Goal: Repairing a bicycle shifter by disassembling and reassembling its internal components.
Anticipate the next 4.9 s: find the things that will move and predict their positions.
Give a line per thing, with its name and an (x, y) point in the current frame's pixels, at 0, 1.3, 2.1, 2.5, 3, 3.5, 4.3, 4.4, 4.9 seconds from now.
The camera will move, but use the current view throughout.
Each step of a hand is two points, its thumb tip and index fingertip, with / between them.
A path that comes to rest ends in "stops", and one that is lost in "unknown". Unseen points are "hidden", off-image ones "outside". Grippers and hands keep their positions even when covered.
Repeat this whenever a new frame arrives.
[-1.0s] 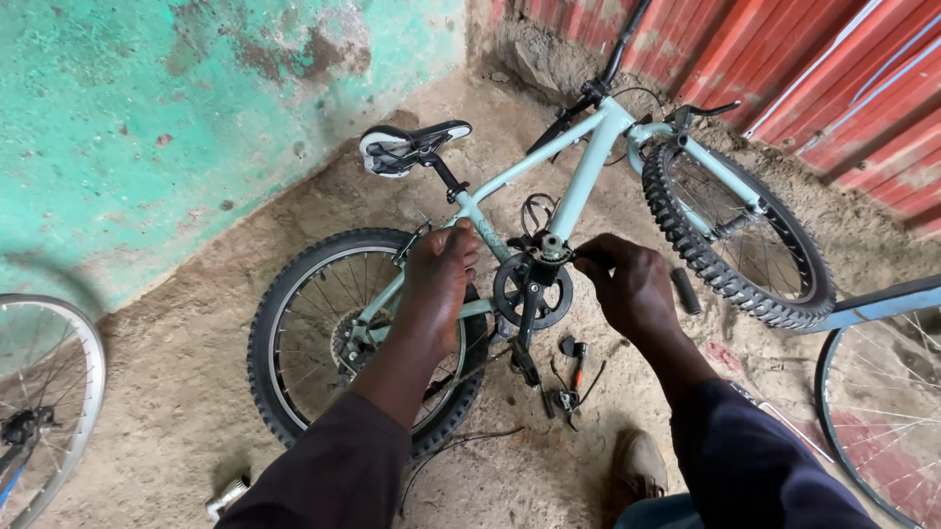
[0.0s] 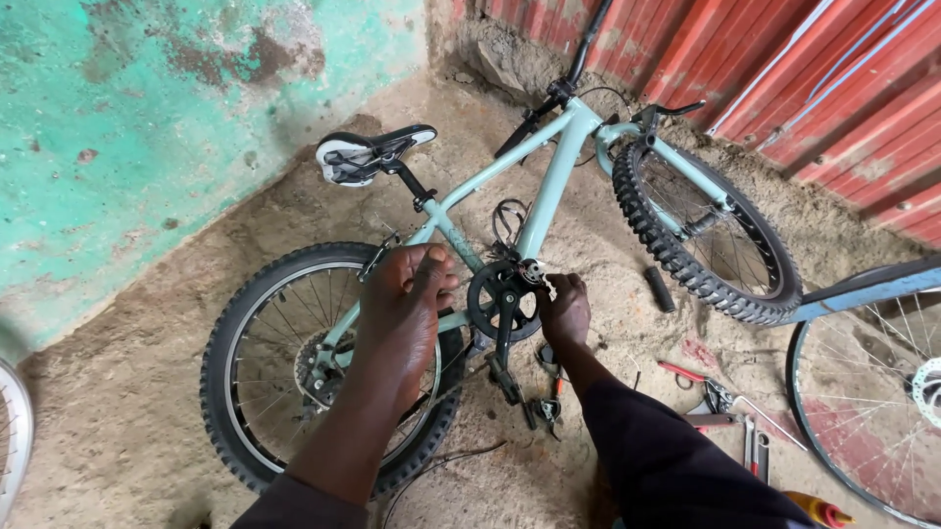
metal shifter mechanism with black base: (532, 273) (498, 276) (500, 286) (500, 286) (500, 286) (500, 286) hidden hidden hidden
black shifter housing with silver internals: (547, 410) (547, 410) (547, 410) (541, 404) (547, 411) (546, 385) (498, 370) (491, 377) (478, 390)
left hand: (434, 252)/(442, 255) (440, 255)/(458, 262) (485, 373)/(473, 375) (503, 405)/(482, 387) (497, 403)/(478, 383) (480, 347)/(467, 361) (469, 311)/(483, 283) (472, 317)/(482, 293) (436, 309)/(458, 300)
right hand: (539, 294)/(546, 283) (518, 290)/(517, 280) (537, 428)/(540, 417) (528, 413)/(542, 398) (542, 433)/(549, 403) (526, 392)/(534, 361) (491, 338)/(501, 268) (490, 342)/(501, 263) (480, 346)/(486, 267)

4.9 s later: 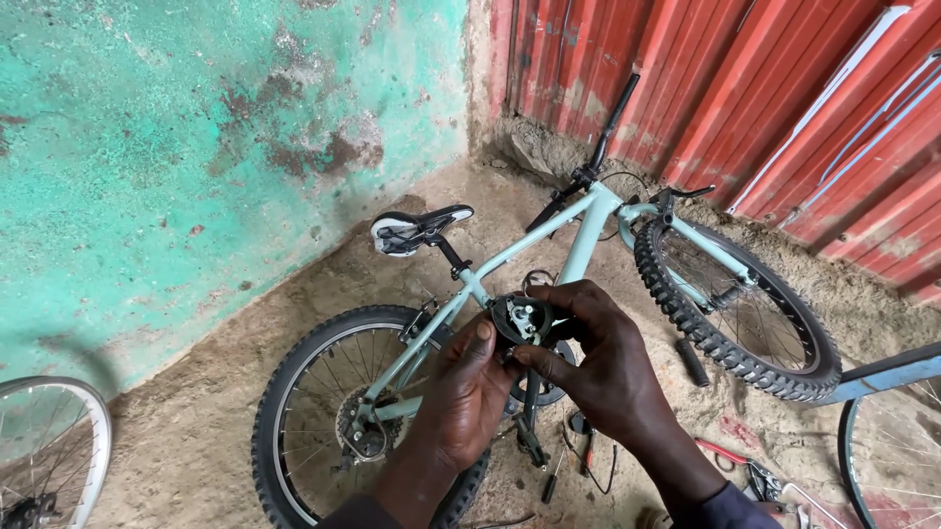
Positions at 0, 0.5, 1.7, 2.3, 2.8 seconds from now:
left hand: (486, 330)/(503, 324) (488, 328)/(499, 326) (495, 326)/(511, 292) (507, 339)/(510, 318) (488, 328)/(497, 324)
right hand: (520, 359)/(525, 297) (519, 359)/(533, 295) (519, 360)/(535, 318) (521, 364)/(542, 310) (516, 367)/(534, 313)

